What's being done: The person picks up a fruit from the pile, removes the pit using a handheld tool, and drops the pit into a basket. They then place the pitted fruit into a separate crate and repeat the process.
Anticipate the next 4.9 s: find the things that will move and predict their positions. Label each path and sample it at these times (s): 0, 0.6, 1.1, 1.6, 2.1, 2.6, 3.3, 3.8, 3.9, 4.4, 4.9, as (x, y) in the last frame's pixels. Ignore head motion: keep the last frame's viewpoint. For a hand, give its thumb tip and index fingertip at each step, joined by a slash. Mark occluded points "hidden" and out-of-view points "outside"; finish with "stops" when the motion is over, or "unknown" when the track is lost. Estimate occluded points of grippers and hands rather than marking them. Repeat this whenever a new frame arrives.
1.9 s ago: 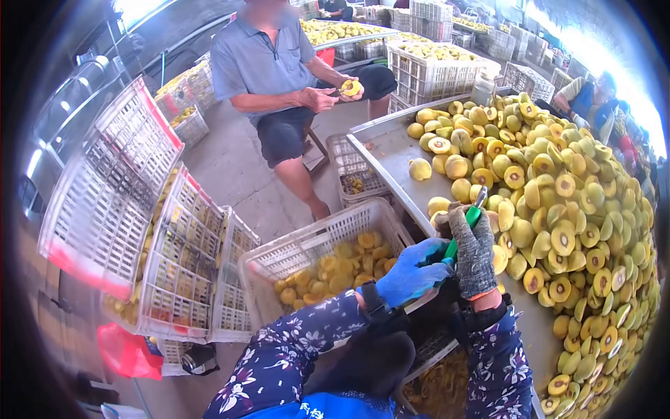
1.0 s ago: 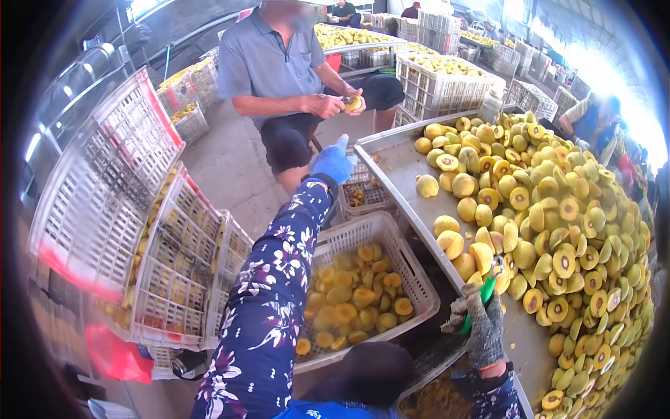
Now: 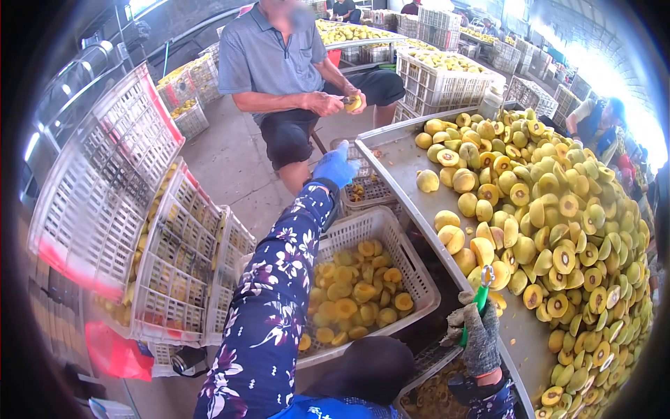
green-handled pitting tool: (481, 297) (474, 269) (466, 249) (456, 231) (440, 228) (438, 230) (436, 234) (434, 233) (435, 230) (424, 218) (429, 183)
left hand: (357, 165)/(345, 146) (429, 245)/(434, 217) (411, 233)/(414, 206) (394, 230)/(399, 199) (419, 226)/(430, 193) (417, 246)/(423, 211) (422, 237)/(440, 209) (419, 236)/(432, 211) (414, 225)/(425, 200) (400, 225)/(403, 195) (342, 146)/(337, 114)
right hand: (470, 304)/(467, 297) (469, 272)/(462, 267) (452, 259)/(465, 250) (446, 244)/(459, 227) (437, 244)/(448, 228) (434, 248)/(447, 233) (434, 251)/(446, 235) (439, 249)/(444, 232) (433, 245)/(444, 229) (416, 230)/(429, 219) (420, 191)/(430, 184)

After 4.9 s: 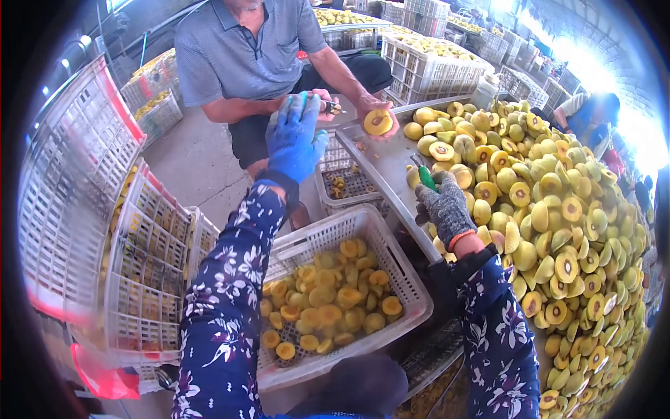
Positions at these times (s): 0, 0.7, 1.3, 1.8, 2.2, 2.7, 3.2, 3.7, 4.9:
green-handled pitting tool: (425, 177) (412, 173) (435, 223) stops
black-handled pitting tool: (328, 107) (351, 117) (447, 199) (559, 377) hidden outside outside (555, 407) (532, 402)
pale yellow peach half: hidden hidden hidden hidden (587, 302) (587, 302) (561, 263) (547, 336) (533, 389)
left hand: (322, 135)/(316, 97) (357, 127)/(356, 115) (450, 210)/(455, 199) (557, 352)/(560, 346) unknown
right hand: (418, 189)/(427, 179) (402, 182)/(414, 172) (437, 225)/(456, 197) (540, 381)/(560, 366) unknown

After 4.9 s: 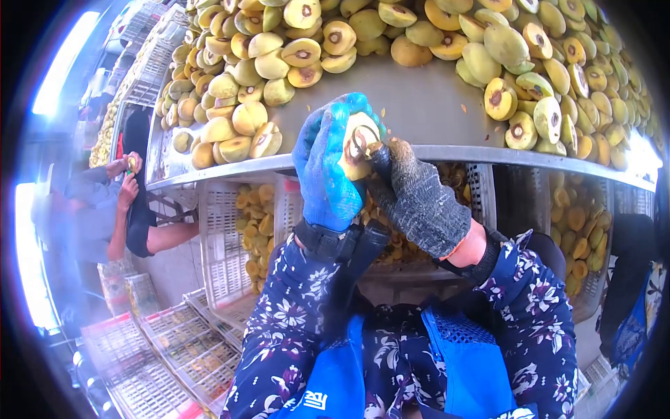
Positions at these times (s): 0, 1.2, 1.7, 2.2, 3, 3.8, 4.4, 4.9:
black-handled pitting tool: (379, 159) (387, 192) (396, 202) (398, 214) (388, 207) (409, 214) (392, 204) (402, 154)
pale yellow peach half: (359, 145) (366, 142) (381, 151) (385, 169) (380, 174) hidden hidden hidden
yellow-green peach half: (300, 52) (300, 52) (300, 52) (300, 52) (300, 52) (300, 52) (308, 55) (335, 89)
left hand: (359, 129)/(355, 104) (385, 140)/(390, 119) (401, 160)/(404, 140) (409, 183)/(417, 163) (366, 136)/(393, 134) (235, 152)/(216, 135) (306, 62)/(310, 42) (335, 81)/(336, 67)
right hand: (373, 178)/(379, 156) (374, 216)/(374, 185) (380, 228)/(378, 197) (382, 241)/(384, 211) (387, 228)/(390, 199) (426, 221)/(420, 214) (400, 215)/(400, 196) (388, 186)/(399, 149)

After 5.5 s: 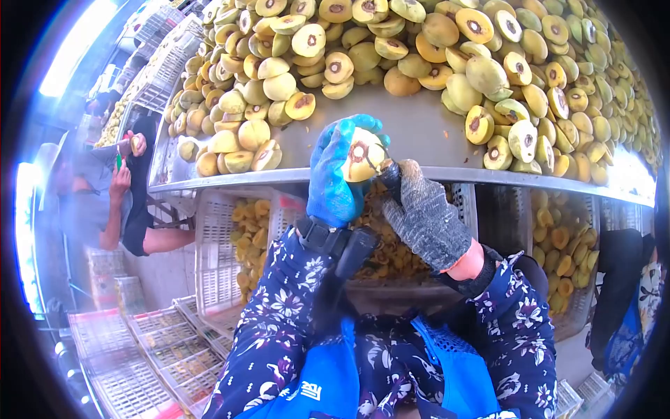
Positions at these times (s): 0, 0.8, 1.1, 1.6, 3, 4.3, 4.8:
black-handled pitting tool: (389, 174) (383, 180) (382, 180) (383, 203) (400, 220) (397, 247) (384, 241)
yellow-green peach half: (361, 155) (372, 162) (375, 163) (382, 178) (403, 191) hidden hidden
left hand: (342, 127)/(366, 123) (361, 133)/(381, 135) (372, 136)/(380, 133) (378, 146)/(391, 148) (405, 154)/(423, 167) (269, 210)/(270, 194) (304, 103)/(311, 85)
right hand: (383, 195)/(392, 177) (376, 191)/(387, 177) (369, 194)/(380, 173) (370, 223)/(380, 197) (395, 247)/(399, 208) (417, 248)/(414, 246) (397, 253)/(397, 236)

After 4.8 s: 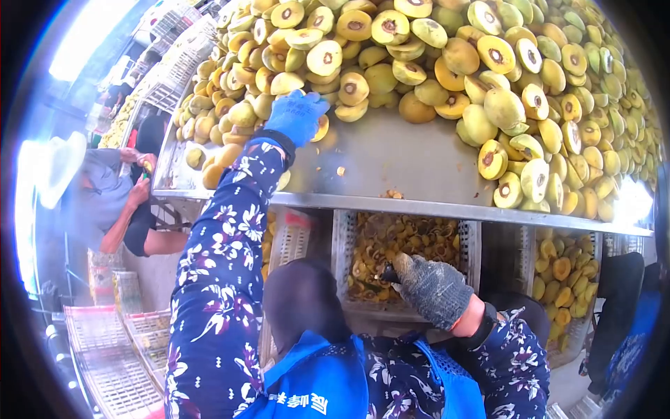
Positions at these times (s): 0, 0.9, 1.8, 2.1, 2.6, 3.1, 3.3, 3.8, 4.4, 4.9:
black-handled pitting tool: (388, 273) (403, 216) (399, 222) (394, 226) (401, 244) (400, 269) (421, 273) (401, 274) (409, 230) (428, 209)
golden peach half: (317, 127) (372, 180) (392, 200) (391, 206) (405, 220) (397, 215) (289, 203) hidden hidden hidden
yellow peach half: hidden hidden hidden hidden hidden hidden hidden (294, 88) (358, 127) (404, 189)
peach pit: hidden hidden (393, 205) (392, 213) (398, 230) (396, 245) hidden hidden hidden hidden
left hand: (316, 123)/(324, 104) (369, 163)/(381, 151) (376, 169)/(403, 166) (377, 174)/(405, 179) (405, 188)/(422, 199) (394, 178)/(421, 194) (308, 196)/(312, 188) (312, 95)/(280, 68) (352, 105)/(363, 108) (386, 178)/(409, 155)
right hand: (400, 286)/(402, 269) (387, 240)/(404, 211) (396, 238)/(404, 222) (394, 242)/(399, 228) (388, 273)/(393, 245) (402, 295)/(399, 280) (428, 273)/(427, 269) (422, 280)/(416, 267) (400, 248)/(406, 231) (417, 233)/(431, 210)

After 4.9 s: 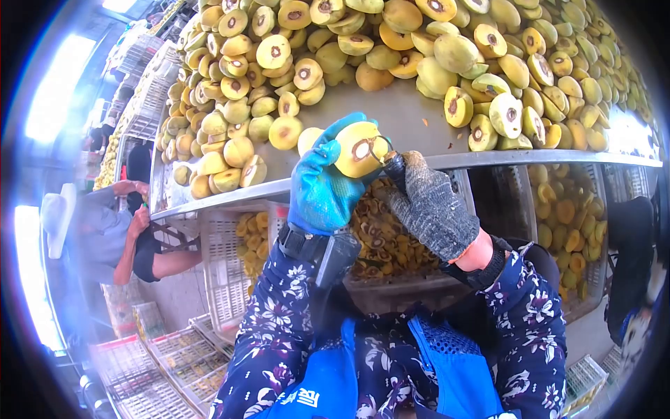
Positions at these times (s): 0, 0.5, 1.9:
black-handled pitting tool: (394, 167) (389, 172) (374, 194)
yellow peach half: (358, 150) (358, 152) (362, 179)
left hand: (334, 142)/(358, 118) (335, 155)/(362, 118) (340, 152)/(362, 139)
right hand: (388, 193)/(398, 167) (384, 195)/(392, 170) (366, 217)/(370, 183)

